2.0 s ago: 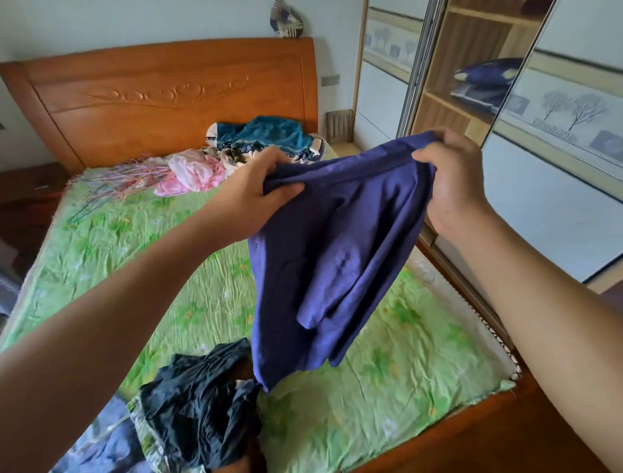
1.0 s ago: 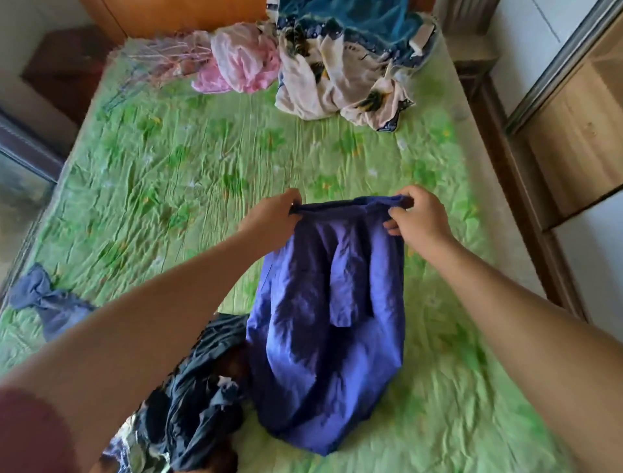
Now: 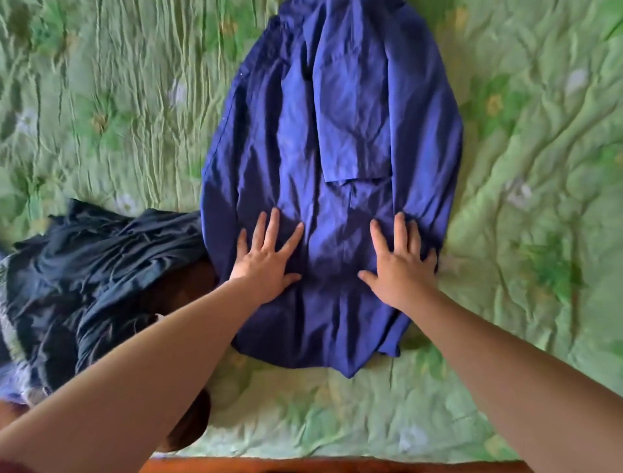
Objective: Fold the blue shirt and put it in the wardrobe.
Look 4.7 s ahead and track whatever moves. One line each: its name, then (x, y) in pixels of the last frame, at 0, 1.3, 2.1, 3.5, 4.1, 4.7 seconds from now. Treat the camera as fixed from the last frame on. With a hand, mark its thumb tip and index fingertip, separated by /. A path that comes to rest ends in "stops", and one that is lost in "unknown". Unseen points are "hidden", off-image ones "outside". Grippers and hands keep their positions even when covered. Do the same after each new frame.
blue button-up shirt: (331, 185) (349, 247) (366, 186) (349, 274) (350, 273) (347, 231)
left hand: (300, 274)/(299, 224) (259, 335)/(263, 333) (213, 196)/(231, 198) (303, 367)/(299, 349) (285, 284)/(281, 252) (243, 148)/(240, 108)
right hand: (358, 274)/(376, 223) (424, 347)/(417, 339) (498, 188)/(477, 200) (390, 357)/(407, 345) (399, 287)/(410, 284) (396, 157)/(413, 126)

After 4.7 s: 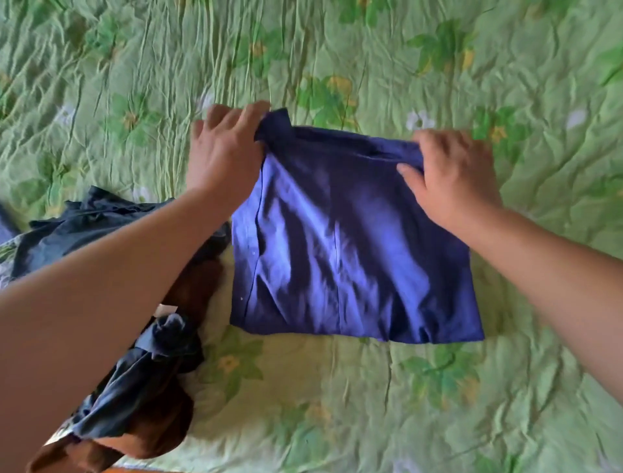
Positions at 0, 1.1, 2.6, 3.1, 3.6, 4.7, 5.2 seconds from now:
blue button-up shirt: (352, 234) (348, 222) (335, 255) (336, 257) (393, 257) (418, 253) (409, 244)
left hand: (261, 146)/(261, 110) (336, 266)/(331, 226) (259, 311)/(260, 320) (269, 308)/(266, 300) (371, 326)/(361, 316) (379, 279)/(368, 241) (392, 203)/(383, 165)
right hand: (404, 166)/(422, 140) (341, 270)/(347, 223) (276, 196)/(226, 174) (282, 198)/(274, 198) (375, 165)/(357, 168) (392, 206)/(394, 181) (428, 195)/(436, 167)

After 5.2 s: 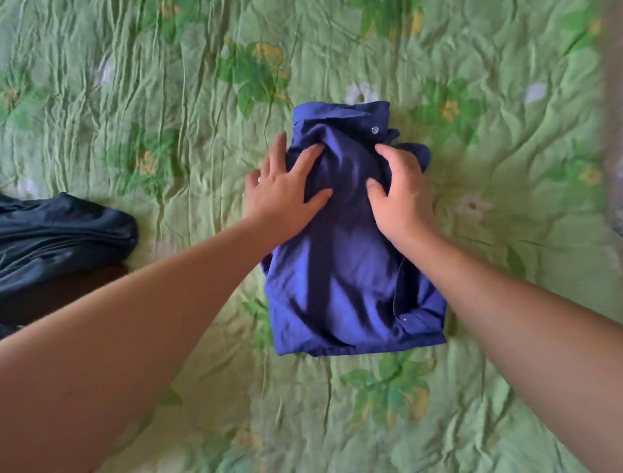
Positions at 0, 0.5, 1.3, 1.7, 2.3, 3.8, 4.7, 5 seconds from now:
blue button-up shirt: (350, 239) (352, 229) (354, 240) (321, 228) (306, 197) (294, 209) hidden hidden
left hand: (329, 192)/(317, 147) (311, 187)/(304, 146) (304, 308)/(261, 263) (214, 209)/(218, 183) (268, 219)/(259, 173) (194, 194)/(197, 173) unknown
right hand: (370, 182)/(379, 149) (387, 150)/(376, 123) (307, 174)/(296, 174) (350, 153)/(359, 148) (334, 176)/(347, 138) (381, 178)/(369, 170) unknown

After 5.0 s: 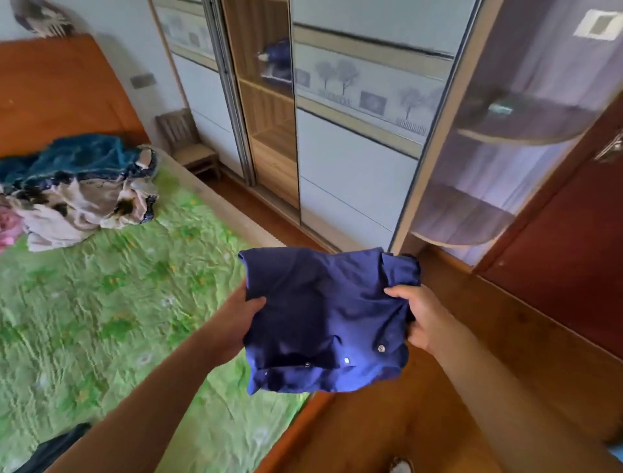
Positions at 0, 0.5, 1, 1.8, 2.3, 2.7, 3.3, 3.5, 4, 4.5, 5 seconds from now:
blue button-up shirt: (326, 317) (447, 258) (405, 192) (365, 141) (301, 117) (277, 92) (239, 65) (236, 55) (232, 34) (217, 1) outside
left hand: (266, 304)/(273, 279) (378, 252)/(383, 233) (351, 200)/(351, 183) (327, 157)/(317, 143) (270, 131)/(265, 118) (249, 103)/(247, 92) (218, 75)/(219, 63) (217, 63)/(219, 52) (221, 41)/(225, 32) outside outside
right hand: (381, 292)/(373, 282) (478, 239)/(466, 230) (426, 177)/(416, 177) (368, 131)/(356, 122) (311, 113)/(304, 104) (288, 90)/(283, 80) (254, 66)/(254, 61) (254, 57)/(254, 53) (250, 38)/(253, 25) (243, 5)/outside outside

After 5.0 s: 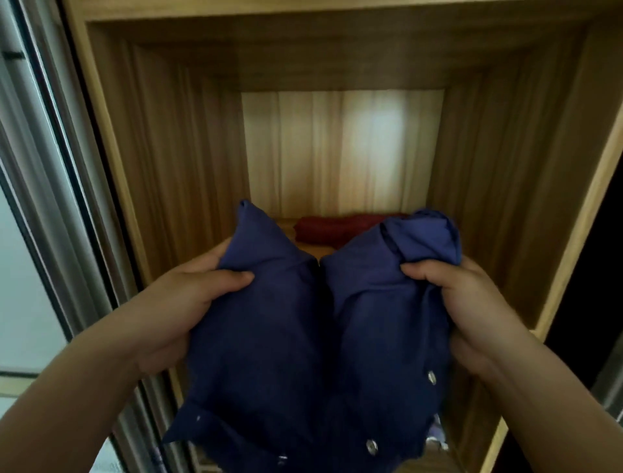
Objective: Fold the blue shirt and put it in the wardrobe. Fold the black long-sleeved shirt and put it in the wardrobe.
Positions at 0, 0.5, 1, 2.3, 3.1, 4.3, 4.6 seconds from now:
blue button-up shirt: (319, 346) (351, 255) (372, 239) (371, 244) (376, 225) (376, 225) hidden
left hand: (260, 279)/(270, 235) (298, 184)/(302, 158) (322, 201)/(329, 200) (359, 236)/(344, 226) (323, 262)/(319, 267) outside outside
right hand: (401, 268)/(395, 245) (424, 176)/(415, 166) (419, 174)/(449, 157) (360, 236)/(375, 223) (376, 257)/(390, 265) outside outside

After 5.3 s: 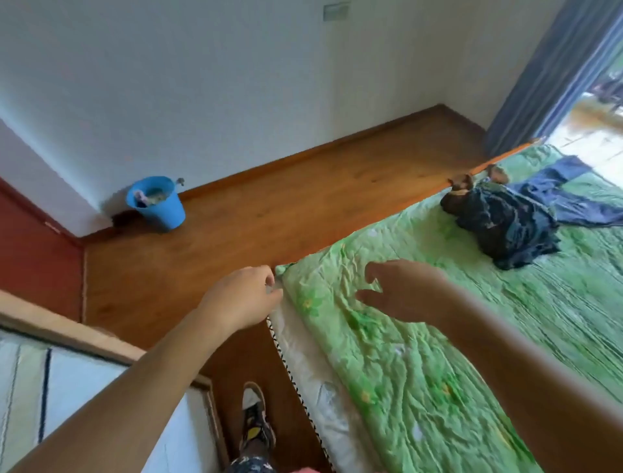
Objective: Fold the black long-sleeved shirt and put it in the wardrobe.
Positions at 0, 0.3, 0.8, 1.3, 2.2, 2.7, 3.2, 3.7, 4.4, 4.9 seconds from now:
black long-sleeved shirt: (508, 224) (508, 224) (508, 224) (508, 224) (508, 224) (508, 224) (508, 224) (508, 224) (513, 224) (524, 216)
left hand: (279, 287)/(271, 288) (272, 211)/(267, 210) (251, 170)/(252, 169) (223, 108)/(226, 109) (365, 67)/(369, 68) (439, 73)/(442, 77) (490, 98)/(491, 101) (513, 129)/(516, 134) (492, 179)/(487, 188) (513, 180)/(515, 181)
right hand: (354, 291)/(370, 280) (325, 226)/(345, 226) (297, 171)/(315, 175) (254, 114)/(268, 120) (381, 74)/(389, 81) (441, 84)/(447, 95) (490, 109)/(493, 122) (514, 135)/(515, 146) (480, 189)/(498, 197) (515, 192)/(512, 190)

